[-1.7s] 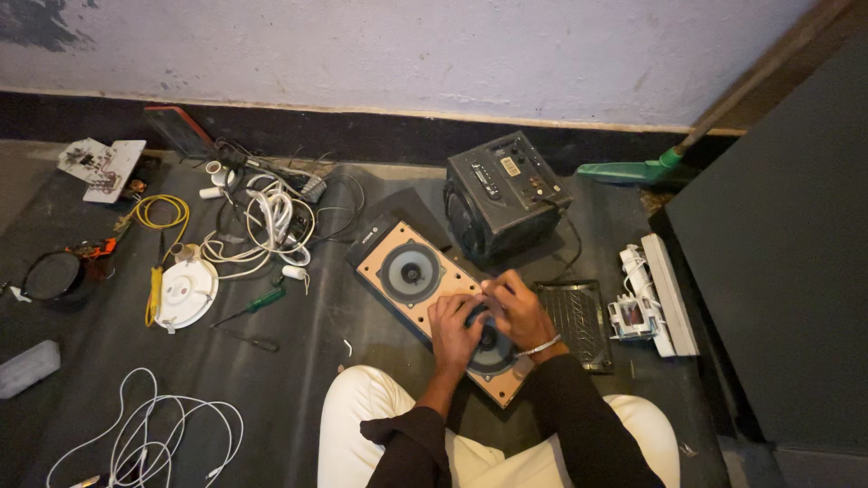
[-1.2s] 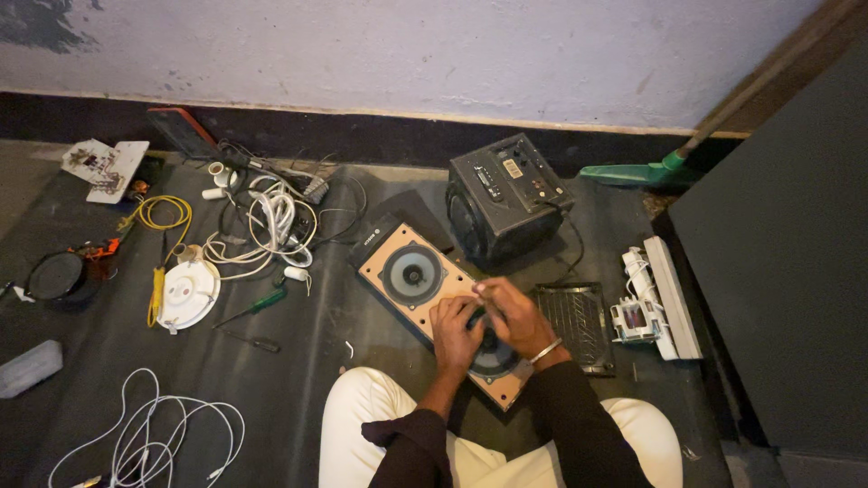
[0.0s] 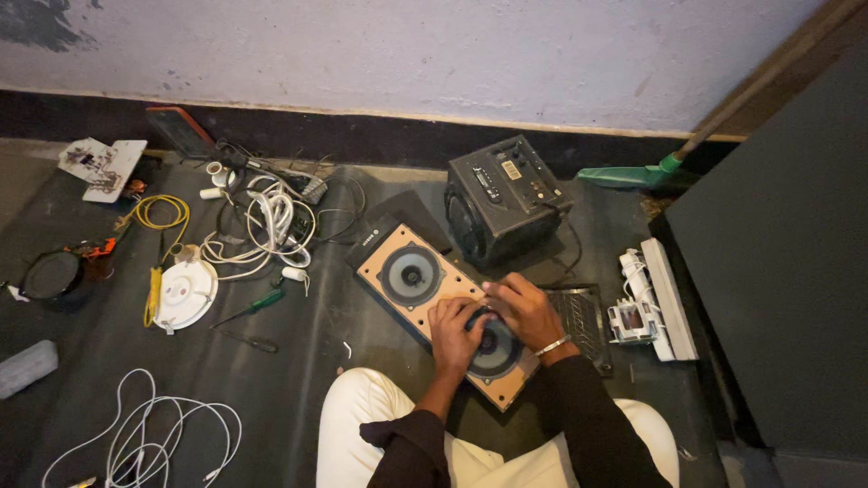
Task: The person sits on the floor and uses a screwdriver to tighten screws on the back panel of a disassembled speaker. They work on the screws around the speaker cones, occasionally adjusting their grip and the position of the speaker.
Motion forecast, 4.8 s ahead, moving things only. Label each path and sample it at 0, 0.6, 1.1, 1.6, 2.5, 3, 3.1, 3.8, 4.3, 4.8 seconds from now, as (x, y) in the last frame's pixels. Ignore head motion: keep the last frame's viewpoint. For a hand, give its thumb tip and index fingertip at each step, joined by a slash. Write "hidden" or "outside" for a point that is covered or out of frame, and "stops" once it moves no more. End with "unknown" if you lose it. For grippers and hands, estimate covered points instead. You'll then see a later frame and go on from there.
green-handled screwdriver: (490, 298) (489, 296) (488, 298) (488, 298) (487, 296) (499, 300) (506, 303) (484, 293) (476, 293) (484, 297)
right hand: (488, 302)/(484, 283) (483, 300)/(486, 282) (487, 299)/(484, 283) (490, 300)/(480, 285) (489, 298)/(483, 287) (507, 293)/(504, 287) (512, 308)/(515, 301) (491, 315)/(495, 304) (487, 308)/(494, 309) (485, 310)/(493, 308)

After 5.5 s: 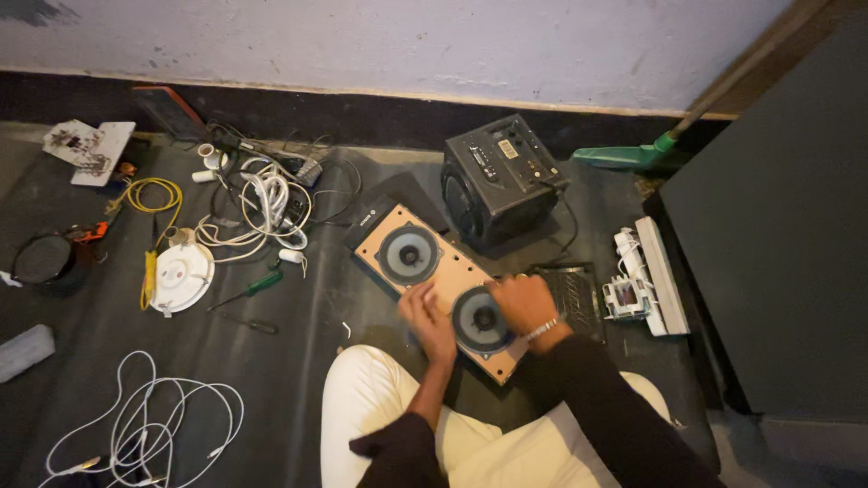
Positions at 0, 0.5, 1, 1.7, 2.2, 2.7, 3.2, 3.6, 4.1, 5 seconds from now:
wood-faced speaker with two cones: (442, 289) (448, 287) (449, 286) (448, 286) (450, 288) (451, 289) (462, 300) stops
green-handled screwdriver: (496, 282) (489, 337) (481, 355) (483, 355) (484, 358) (484, 363) (499, 370) (501, 368) (491, 365) (498, 363)
left hand: (428, 294)/(431, 286) (444, 344)/(436, 335) (428, 348)/(419, 335) (422, 341)/(419, 340) (443, 333)/(442, 312) (442, 335)/(451, 316) (453, 330)/(454, 322) (459, 333)/(459, 328) (456, 337)/(458, 329) (461, 342)/(452, 320)
right hand: (503, 298)/(494, 284) (478, 373)/(494, 336) (488, 378)/(483, 337) (490, 381)/(482, 337) (488, 383)/(481, 327) (492, 383)/(482, 332) (512, 398)/(492, 330) (491, 381)/(501, 332) (488, 381)/(491, 351) (491, 378)/(494, 351)

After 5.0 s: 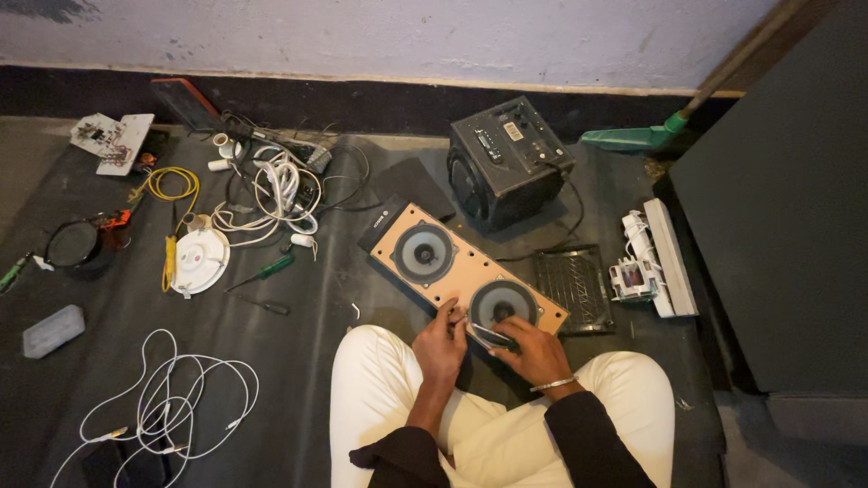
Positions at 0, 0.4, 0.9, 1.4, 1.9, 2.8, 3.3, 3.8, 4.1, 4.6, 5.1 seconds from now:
green-handled screwdriver: (499, 339) (500, 338) (501, 338) (501, 339) (502, 339) (504, 336) (519, 313) (482, 305) (479, 307) (459, 314) (461, 312)
right hand: (492, 353)/(495, 327) (495, 354)/(497, 329) (493, 352)/(495, 328) (494, 353)/(496, 329) (495, 353)/(497, 328) (497, 346)/(508, 321) (514, 318)/(529, 296) (486, 308)/(489, 285) (484, 309)/(488, 285) (471, 324)/(454, 305) (472, 325)/(453, 297)

